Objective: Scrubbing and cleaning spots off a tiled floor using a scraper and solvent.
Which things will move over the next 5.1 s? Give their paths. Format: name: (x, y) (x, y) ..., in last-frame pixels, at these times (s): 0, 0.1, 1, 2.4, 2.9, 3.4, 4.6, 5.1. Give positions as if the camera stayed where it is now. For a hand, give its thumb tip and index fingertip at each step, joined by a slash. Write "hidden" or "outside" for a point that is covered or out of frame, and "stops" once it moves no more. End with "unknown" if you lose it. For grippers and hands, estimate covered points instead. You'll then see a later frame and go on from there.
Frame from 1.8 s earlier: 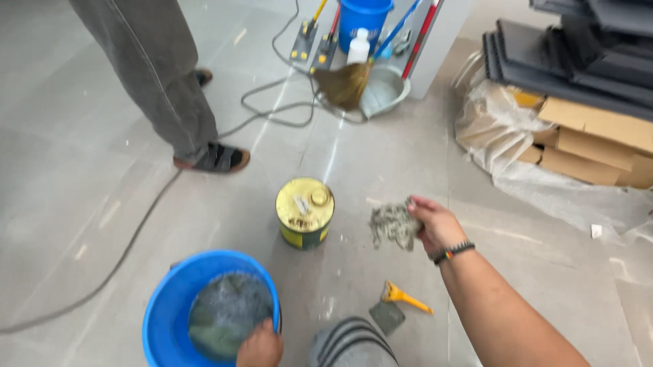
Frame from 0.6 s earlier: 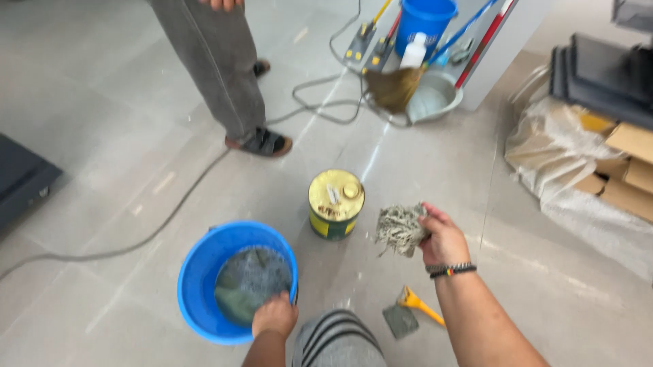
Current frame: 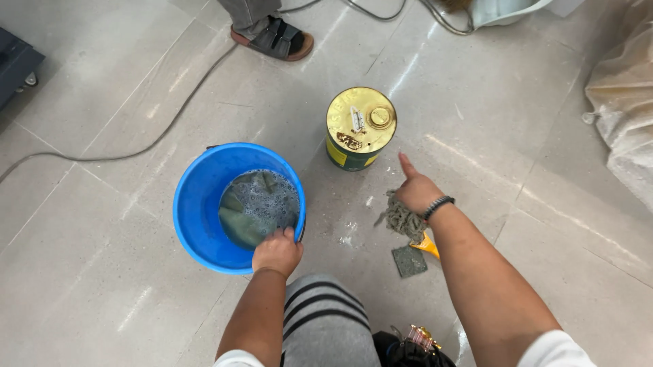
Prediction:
grey stringy cotton rag: (403, 217) (396, 220) (376, 252) (407, 252) (407, 246) (406, 249) (399, 251) (396, 253)
blue bucket of soapy water: (240, 208) (242, 210) (253, 194) (253, 185) (256, 189) stops
left hand: (298, 244)/(287, 237) (299, 246)/(289, 238) (306, 232)/(296, 225) (309, 218)/(298, 213) (309, 220)/(299, 215) (306, 219)/(296, 213) stops
right hand: (398, 194)/(403, 153) (387, 195)/(392, 152) (382, 241)/(386, 207) (415, 247)/(418, 215) (417, 242)/(419, 210) (415, 243)/(416, 213) (408, 244)/(409, 213) (404, 246)/(404, 216)

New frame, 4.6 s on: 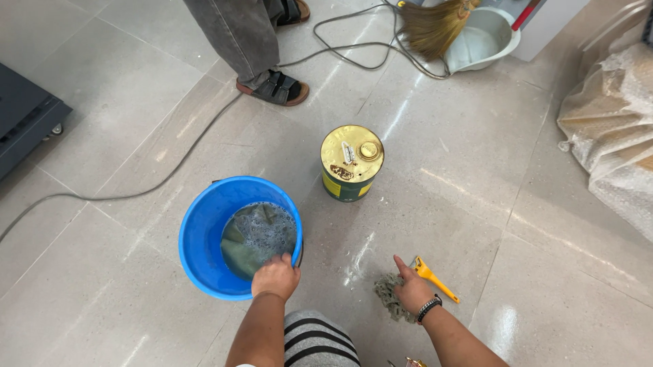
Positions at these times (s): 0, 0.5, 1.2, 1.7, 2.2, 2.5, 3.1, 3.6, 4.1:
grey stringy cotton rag: (391, 296) (388, 297) (398, 297) (378, 268) (377, 291) (383, 287) (393, 275) (391, 276) (406, 290)
left hand: (295, 268)/(283, 263) (293, 272)/(282, 267) (296, 276)/(289, 272) (299, 279)/(290, 275) (299, 277)/(290, 273) (298, 272)/(290, 268) (296, 265)/(287, 259) stops
right hand: (398, 287)/(397, 255) (396, 290)/(392, 258) (406, 289)/(401, 257) (386, 256)/(383, 224) (382, 275)/(379, 243) (390, 272)/(388, 241) (399, 262)/(400, 230) (397, 263)/(398, 232) (414, 281)/(409, 252)

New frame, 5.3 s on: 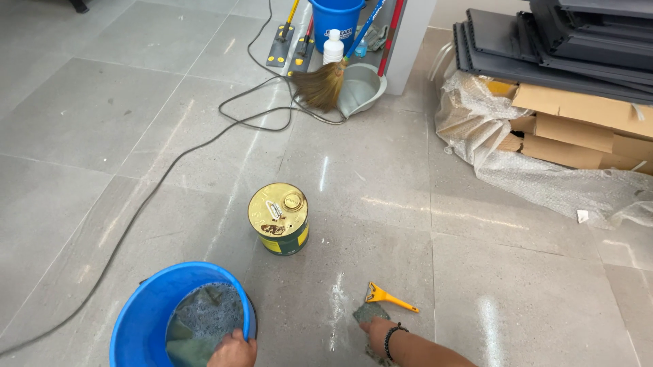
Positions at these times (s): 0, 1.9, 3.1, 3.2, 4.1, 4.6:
grey stringy cotton rag: (375, 351) hidden (241, 318) (240, 308) (243, 320) (247, 316)
orange-handled scraper: (389, 298) (389, 298) (389, 298) (389, 298) (392, 309) (406, 319)
blue bucket of soapy water: (184, 322) (173, 320) (184, 355) (176, 349) (190, 317) (199, 310)
left hand: (251, 342)/(239, 340) (244, 335)/(231, 331) (259, 361)/(233, 351) (253, 364)/(225, 342) (250, 350)/(232, 346) (254, 347)/(236, 344)
right hand: (376, 343)/(361, 328) (369, 327)/(361, 317) (246, 332)/(233, 314) (237, 348)/(230, 323) (406, 334)/(407, 314) (419, 355)/(414, 339)

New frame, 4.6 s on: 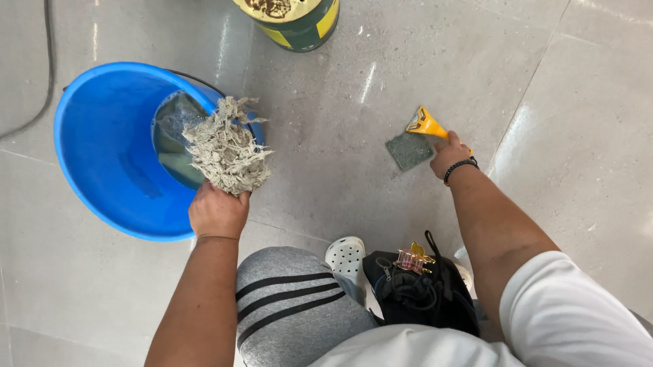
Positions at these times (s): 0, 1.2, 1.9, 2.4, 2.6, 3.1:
grey stringy cotton rag: (227, 148) (218, 137) (212, 150) (211, 143) (207, 148) (196, 173)
orange-handled scraper: (434, 128) (427, 177) (400, 194) (459, 189) (507, 126) (496, 99)
dark green scouring pad: (408, 150) (417, 166) (392, 187) (450, 177) (499, 117) (491, 88)
blue bucket of soapy water: (153, 151) (157, 139) (156, 154) (176, 148) (178, 152) (164, 179)
left hand: (246, 184)/(222, 181) (236, 173)/(219, 176) (230, 182)/(214, 184) (232, 177)/(218, 184) (227, 186)/(218, 185) (223, 199)/(209, 201)
right hand: (436, 161)/(433, 143) (433, 204)/(430, 180) (417, 219)/(402, 196) (463, 213)/(462, 189) (500, 150)/(514, 126) (495, 120)/(513, 94)

